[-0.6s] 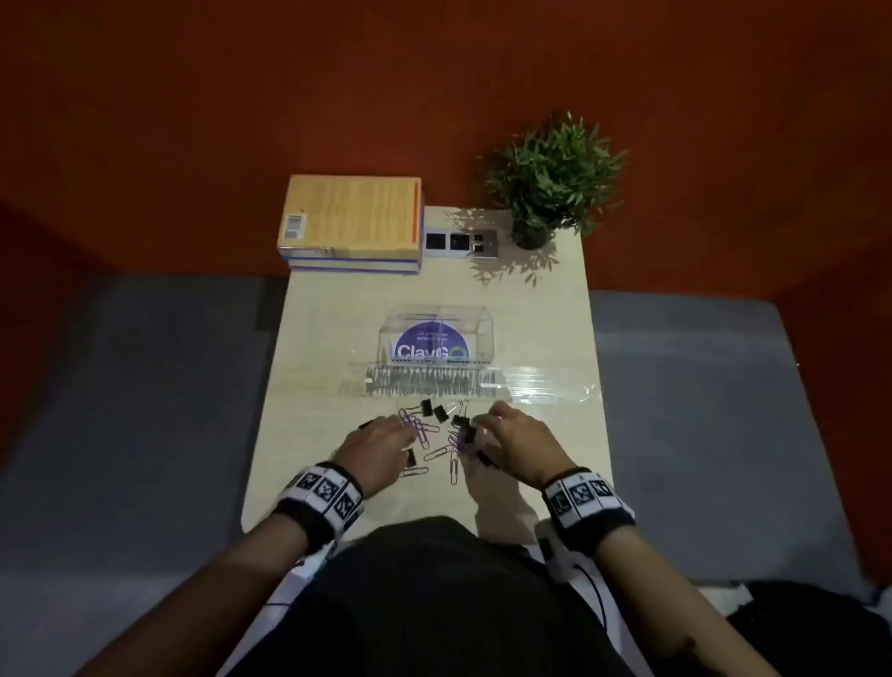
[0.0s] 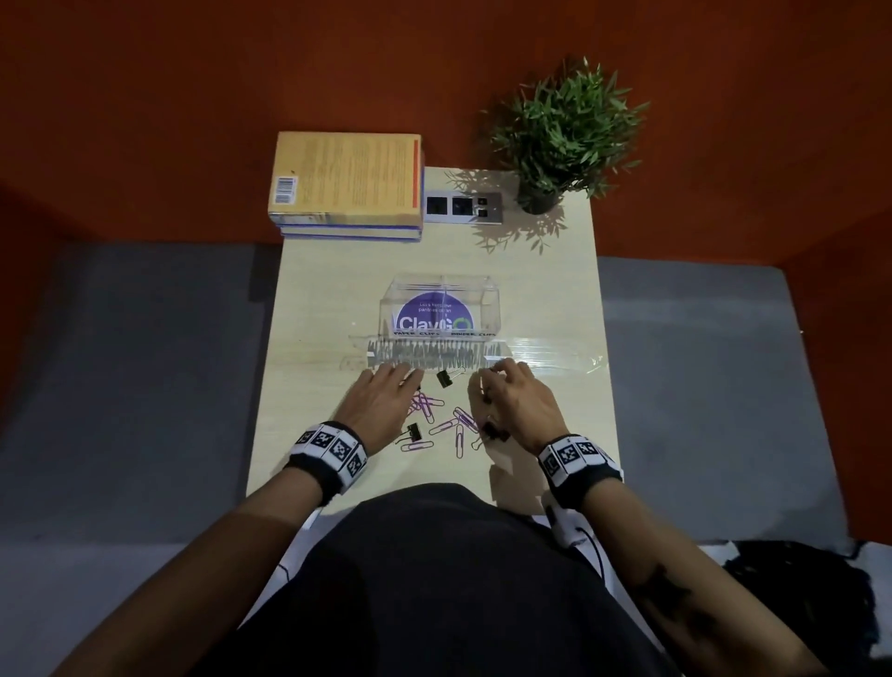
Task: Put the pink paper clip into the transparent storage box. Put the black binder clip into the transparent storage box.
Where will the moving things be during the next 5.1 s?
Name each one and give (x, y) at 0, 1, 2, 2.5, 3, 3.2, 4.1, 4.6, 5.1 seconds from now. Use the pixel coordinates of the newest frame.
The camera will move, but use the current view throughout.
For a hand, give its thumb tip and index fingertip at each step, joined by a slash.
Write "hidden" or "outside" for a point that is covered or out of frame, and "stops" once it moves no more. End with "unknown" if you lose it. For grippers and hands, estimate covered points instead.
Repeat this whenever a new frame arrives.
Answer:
left hand: (396, 408)/(414, 373) (399, 432)/(403, 406) (418, 408)/(419, 405) (413, 342)/(417, 346) (403, 352)/(406, 359) (412, 437)/(408, 423) (399, 430)/(403, 425) (419, 376)/(418, 379) (405, 305)/(409, 301)
right hand: (499, 412)/(487, 385) (458, 427)/(457, 418) (464, 415)/(469, 413) (484, 404)/(477, 400) (431, 297)/(417, 293) (435, 319)/(427, 319) (458, 420)/(457, 410) (475, 419)/(474, 412) (455, 317)/(454, 324)

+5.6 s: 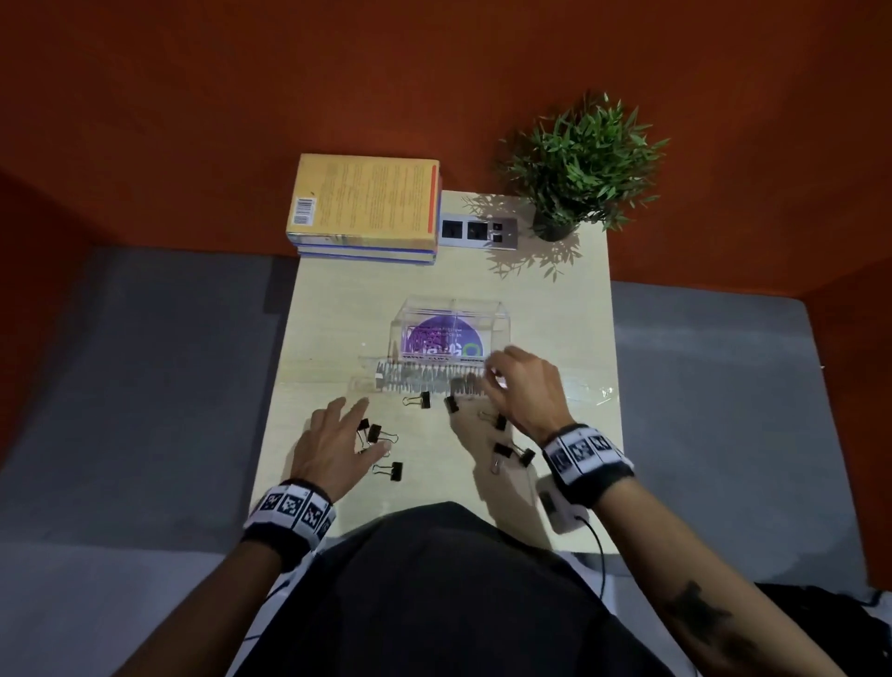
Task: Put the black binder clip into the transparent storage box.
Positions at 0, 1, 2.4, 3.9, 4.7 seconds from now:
black binder clip: (425, 401) (425, 401) (425, 401) (478, 341) hidden
black binder clip: (452, 405) (452, 405) (452, 405) (511, 331) hidden
black binder clip: (364, 424) (364, 424) (364, 424) (364, 424) (443, 415)
black binder clip: (374, 434) (374, 434) (374, 434) (374, 434) (477, 442)
left hand: (384, 445)/(364, 405) (420, 410)/(430, 412) (395, 447)/(400, 434) (461, 358)/(473, 344) (436, 431)/(440, 416)
right hand: (488, 375)/(493, 377) (483, 411)/(487, 411) (510, 454)/(512, 440) (498, 344)/(506, 331) (478, 452)/(482, 447)

